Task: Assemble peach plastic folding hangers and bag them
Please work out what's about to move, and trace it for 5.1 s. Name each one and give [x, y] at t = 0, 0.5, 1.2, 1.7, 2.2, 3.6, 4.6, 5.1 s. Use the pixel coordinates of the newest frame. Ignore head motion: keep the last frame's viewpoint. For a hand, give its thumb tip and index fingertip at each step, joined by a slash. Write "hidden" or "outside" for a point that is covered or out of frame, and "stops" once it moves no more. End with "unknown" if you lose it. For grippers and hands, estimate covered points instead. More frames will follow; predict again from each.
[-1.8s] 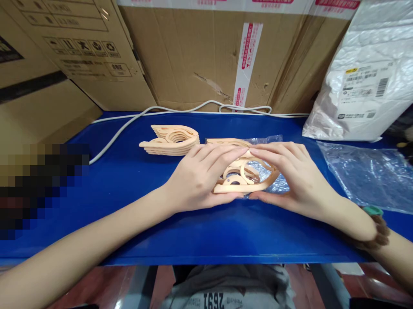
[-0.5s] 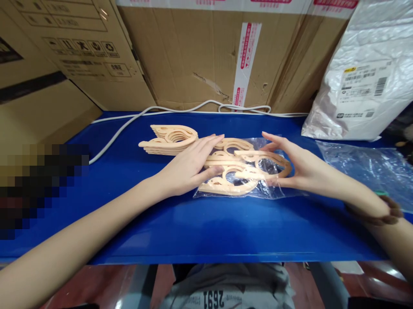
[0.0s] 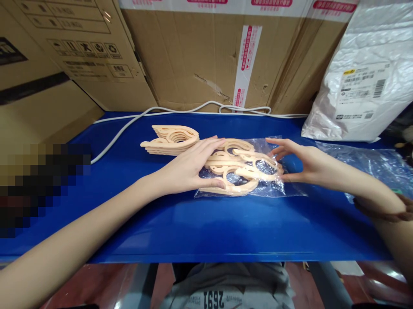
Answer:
peach folding hanger: [248, 167] [241, 164] [236, 164] [234, 162] [238, 162] [231, 160] [225, 124] [229, 117]
clear plastic bag of peach hangers: [245, 169] [246, 169] [244, 168] [244, 169] [249, 169] [234, 169] [227, 130] [231, 123]
left hand: [227, 186]/[230, 141] [201, 150]/[196, 160] [201, 162]/[196, 174] [206, 156]/[197, 166] [240, 175]/[243, 156] [258, 205]/[259, 203] [231, 146]/[245, 135] [237, 136]/[247, 129]
right hand: [275, 179]/[263, 140] [267, 173]/[260, 138] [257, 175]/[254, 146] [253, 173]/[253, 148] [271, 154]/[275, 134] [254, 171]/[243, 151] [236, 122]/[239, 118] [248, 109]/[253, 101]

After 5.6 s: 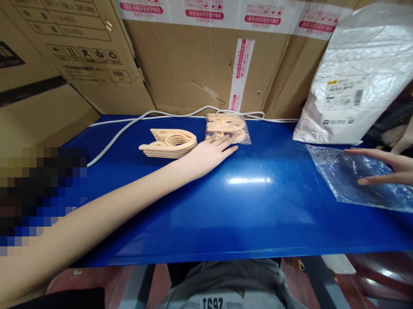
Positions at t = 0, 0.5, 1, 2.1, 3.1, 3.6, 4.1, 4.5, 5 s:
clear plastic bag: [306, 184] [275, 192] [247, 188] [244, 183] [245, 185] [244, 182] [237, 184] stops
left hand: [219, 153]/[236, 147] [226, 186]/[231, 163] [217, 195]/[214, 161] [219, 202]/[217, 156] [218, 233]/[233, 165] [219, 228]/[229, 162] [193, 160]/[190, 126] [186, 152]/[178, 129] [190, 154]/[182, 127]

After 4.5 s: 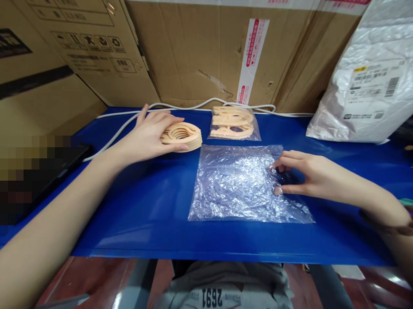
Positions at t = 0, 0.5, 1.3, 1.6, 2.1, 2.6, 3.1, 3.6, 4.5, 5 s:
peach folding hanger: [176, 132] [180, 132] [234, 175] [240, 166] [247, 175] [291, 150] [297, 166] [259, 165] [240, 162] [234, 162]
left hand: [190, 146]/[183, 122] [194, 149]/[187, 119] [238, 203]/[239, 153] [226, 184]/[229, 145] [237, 195]/[238, 156] [209, 163]/[211, 153] [200, 165]/[203, 164] [201, 167]/[203, 164] [205, 169]/[201, 161] [208, 171]/[204, 159]
right hand: [276, 191]/[274, 173] [282, 166]/[281, 166] [263, 186]/[271, 176] [270, 172]/[278, 164] [253, 201]/[247, 158] [290, 169]/[289, 128] [303, 178]/[291, 143] [266, 179]/[262, 143] [262, 174]/[260, 144] [262, 178]/[256, 147]

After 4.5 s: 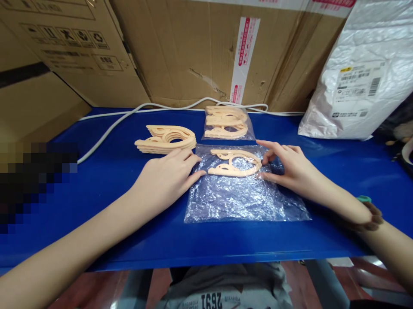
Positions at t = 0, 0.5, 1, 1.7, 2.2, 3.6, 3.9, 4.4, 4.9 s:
peach folding hanger: [236, 162] [229, 162] [227, 162] [224, 160] [228, 158] stops
peach folding hanger: [168, 135] [168, 135] [168, 135] [168, 135] [168, 135] [178, 139] [227, 179] [235, 178] [236, 179]
left hand: [200, 171]/[196, 162] [203, 172]/[198, 160] [203, 171]/[196, 166] [201, 172]/[192, 175] [206, 177]/[207, 172] [193, 155]/[182, 123] [235, 199]/[233, 154] [230, 207]/[232, 148] [231, 203]/[231, 153]
right hand: [257, 173]/[254, 143] [257, 177]/[251, 146] [255, 177]/[248, 148] [251, 182]/[237, 155] [259, 178]/[249, 142] [278, 150]/[272, 135] [261, 180]/[259, 171] [264, 182]/[264, 167] [255, 197]/[249, 163]

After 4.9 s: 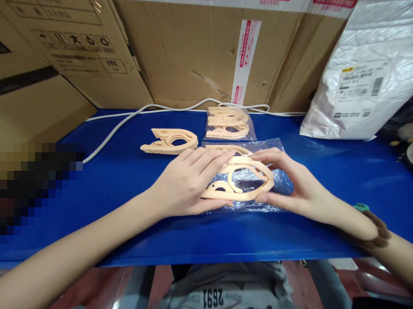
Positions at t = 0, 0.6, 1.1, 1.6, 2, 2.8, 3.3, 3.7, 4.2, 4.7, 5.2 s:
peach folding hanger: [237, 179] [298, 149] [281, 177] [264, 184] [243, 185] [230, 185] stops
peach folding hanger: [170, 139] [170, 139] [170, 139] [170, 139] [170, 139] [170, 139] [170, 139] [170, 139] [170, 139] [171, 139] [201, 141]
left hand: [232, 203]/[232, 153] [218, 214]/[226, 149] unknown
right hand: [256, 196]/[250, 163] [299, 167]/[292, 126] [294, 193]/[272, 154] [289, 194]/[269, 158] [270, 189]/[254, 153] [262, 192]/[249, 151] [261, 195]/[246, 159] [262, 191]/[249, 152] [280, 154]/[266, 136] [282, 151]/[267, 137] [284, 152]/[275, 147]

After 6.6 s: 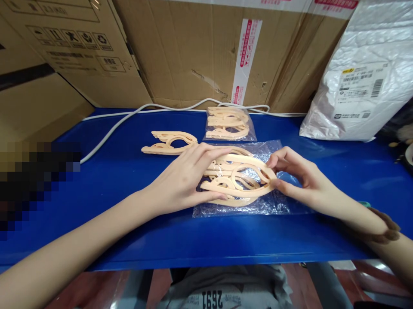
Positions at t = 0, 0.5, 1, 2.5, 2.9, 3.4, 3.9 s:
peach folding hanger: [238, 175] [243, 180] [318, 156] [298, 162] [260, 164] [244, 161] [232, 158]
left hand: [228, 195]/[233, 151] [239, 206]/[235, 155] [207, 162]/[206, 161] [204, 165]/[206, 165] [205, 166]/[206, 165] [201, 165]/[197, 169] [199, 166]/[199, 169]
right hand: [269, 182]/[270, 170] [251, 198]/[245, 158] [315, 165]/[307, 135] [299, 173]/[290, 142] [266, 180]/[264, 135] [266, 176]/[262, 136] [249, 170]/[244, 136]

